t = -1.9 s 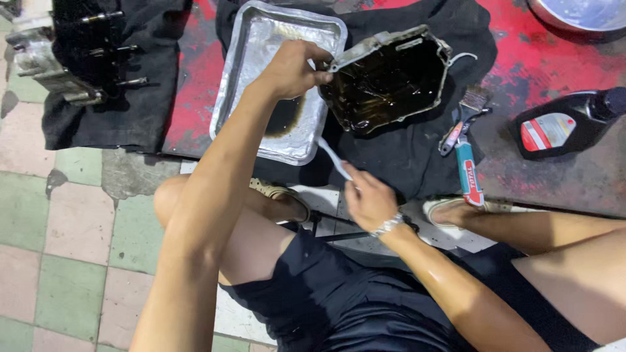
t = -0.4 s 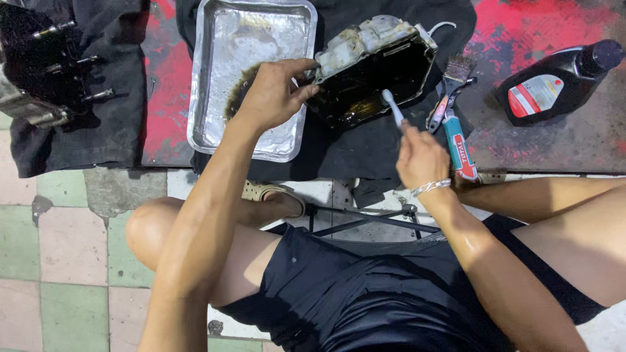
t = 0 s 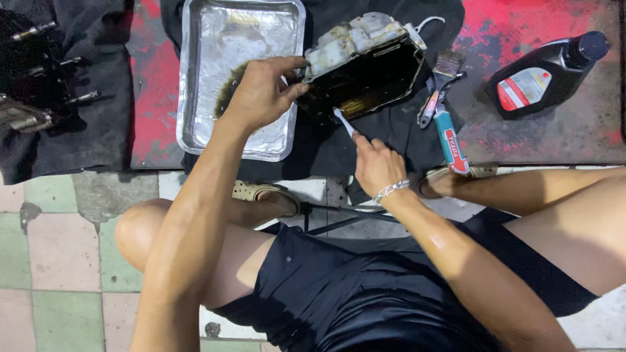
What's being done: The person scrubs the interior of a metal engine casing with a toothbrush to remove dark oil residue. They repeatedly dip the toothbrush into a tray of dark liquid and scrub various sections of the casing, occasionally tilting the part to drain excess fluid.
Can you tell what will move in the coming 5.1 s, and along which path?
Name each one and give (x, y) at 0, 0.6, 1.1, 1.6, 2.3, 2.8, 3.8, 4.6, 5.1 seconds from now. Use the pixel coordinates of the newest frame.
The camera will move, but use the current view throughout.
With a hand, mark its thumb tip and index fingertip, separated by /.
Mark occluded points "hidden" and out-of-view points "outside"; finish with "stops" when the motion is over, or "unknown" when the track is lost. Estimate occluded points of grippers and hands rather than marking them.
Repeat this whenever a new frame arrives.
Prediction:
metal engine casing: (362, 68) (358, 70) (360, 68) (360, 68) (368, 65) (379, 66) (363, 71) (381, 88) (366, 84)
white toothbrush: (351, 130) (338, 135) (356, 130) (355, 126) (382, 116) (401, 113) (392, 126) (363, 139) (376, 155)
left hand: (307, 89)/(306, 60) (305, 86)/(302, 60) (305, 89)/(301, 62) (306, 89)/(304, 62) (311, 86)/(314, 60) (331, 70)/(330, 47) (346, 50)/(330, 19) (356, 90)/(339, 74) (332, 68)/(313, 64)
right hand: (364, 148)/(360, 135) (351, 158)/(350, 147) (361, 159)/(357, 141) (377, 145)/(372, 132) (398, 142)/(395, 121) (413, 138)/(409, 124) (401, 148)/(396, 133) (373, 162)/(370, 151) (385, 180)/(379, 159)

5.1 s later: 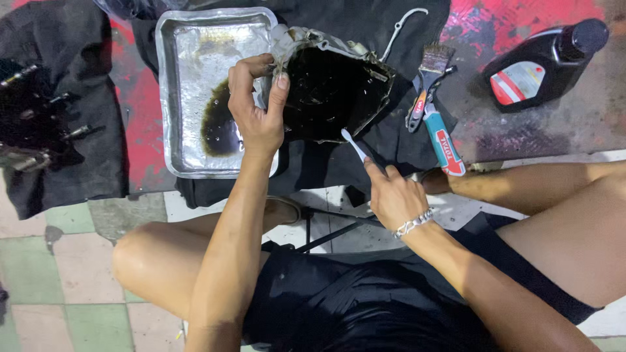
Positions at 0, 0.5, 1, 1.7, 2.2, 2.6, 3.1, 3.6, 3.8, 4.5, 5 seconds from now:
metal engine casing: (329, 86) (323, 88) (320, 90) (321, 96) (327, 95) (330, 97) (333, 96) (339, 95) (342, 92) (324, 91) (329, 111)
white toothbrush: (360, 152) (345, 136) (355, 130) (353, 136) (343, 142) (343, 142) (341, 155) (337, 154) (351, 144) (362, 125) (380, 113)
left hand: (288, 75)/(271, 72) (293, 74)/(276, 66) (290, 75)/(273, 66) (293, 80)/(276, 71) (299, 85)/(280, 70) (301, 87)/(282, 76) (311, 99)/(288, 82) (314, 99)/(292, 85) (310, 100)/(288, 87) (280, 107)/(266, 97) (302, 173)/(260, 135)
right hand: (372, 177)/(364, 154) (364, 166)/(355, 142) (372, 160)/(363, 138) (369, 162)/(362, 143) (355, 164)/(351, 150) (355, 165)/(354, 152) (353, 171)/(351, 161) (351, 172)/(349, 158) (354, 162)/(353, 150) (375, 145)/(371, 133) (392, 130)/(387, 115)

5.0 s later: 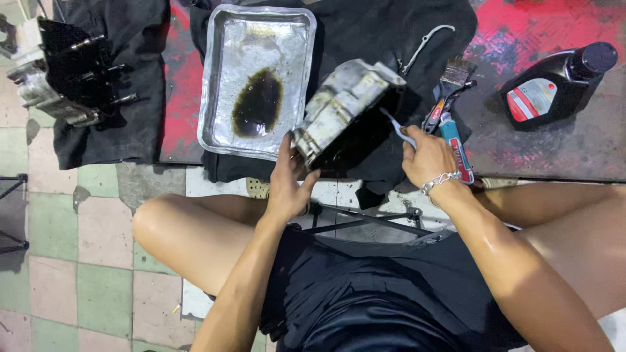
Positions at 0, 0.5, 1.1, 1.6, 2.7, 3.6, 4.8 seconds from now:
metal engine casing: (349, 115) (352, 91) (350, 82) (350, 88) (350, 88) (348, 91) (353, 91)
white toothbrush: (397, 127) (393, 129) (386, 124) (362, 143) (277, 156) (369, 139) (382, 140)
left hand: (317, 172)/(285, 132) (296, 113)/(294, 79) (300, 88)/(297, 69) (335, 132)/(318, 138) (285, 154)/(283, 151) (362, 160)/(358, 139) (381, 163)/(377, 151)
right hand: (407, 145)/(404, 130) (401, 143)/(401, 129) (394, 144)/(392, 127) (364, 164)/(371, 152) (410, 90)/(413, 72) (400, 104)/(403, 91) (404, 110)/(404, 98)

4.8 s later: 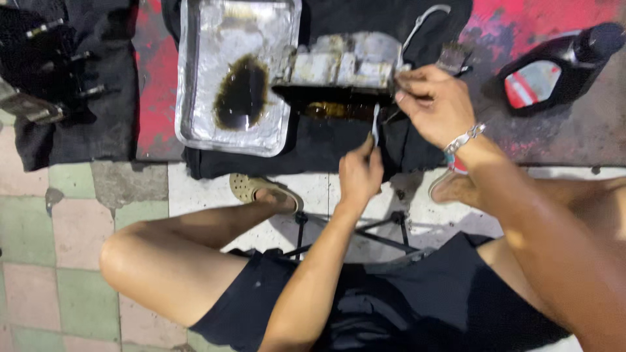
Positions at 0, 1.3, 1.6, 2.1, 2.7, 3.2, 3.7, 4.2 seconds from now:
white toothbrush: (375, 128) (370, 132) (367, 135) (349, 135) (337, 115) (370, 141) (371, 124) (369, 139)
left hand: (374, 154)/(369, 140) (354, 162)/(350, 136) (355, 168)/(350, 140) (344, 164)/(338, 139) (344, 146)/(337, 134) (369, 162)/(367, 144) (370, 154)/(366, 136) (370, 163)/(366, 141)

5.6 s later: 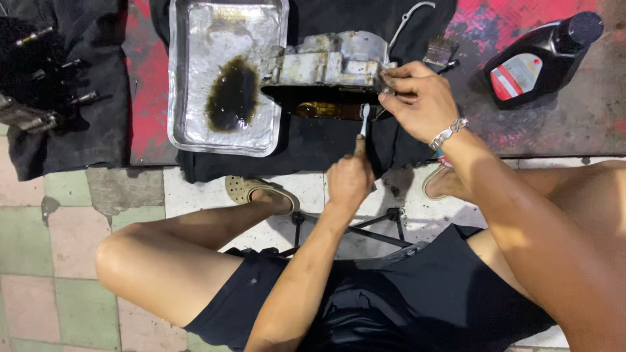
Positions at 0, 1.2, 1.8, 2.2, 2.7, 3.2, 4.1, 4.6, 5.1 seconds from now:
white toothbrush: (363, 128) (322, 124) (312, 112) (323, 107) (349, 120) (359, 123) (339, 118) (348, 126) (321, 115)
left hand: (354, 157)/(350, 142) (334, 156)/(326, 138) (322, 138)/(317, 117) (324, 131)/(320, 113) (346, 148)/(343, 124) (359, 146)/(357, 126) (346, 152)/(340, 128) (348, 155)/(343, 130) (325, 148)/(320, 125)

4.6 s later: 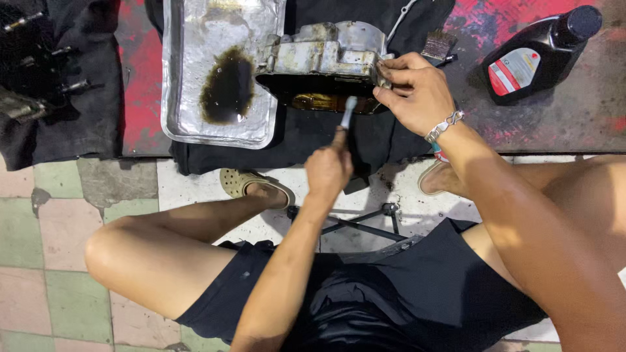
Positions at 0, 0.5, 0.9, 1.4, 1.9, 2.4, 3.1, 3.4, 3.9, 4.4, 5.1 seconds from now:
white toothbrush: (345, 120) (318, 109) (309, 112) (325, 109) (347, 101) (361, 120) (355, 127) (362, 119) (332, 116) (242, 149) (247, 126)
left hand: (344, 150)/(340, 125) (322, 142)/(317, 119) (313, 142)/(306, 117) (325, 138)/(321, 116) (350, 127)/(346, 106) (363, 145)/(359, 125) (352, 151)/(350, 127) (346, 148)/(345, 122) (324, 141)/(322, 121) (245, 152)/(238, 147) (250, 145)/(243, 139)

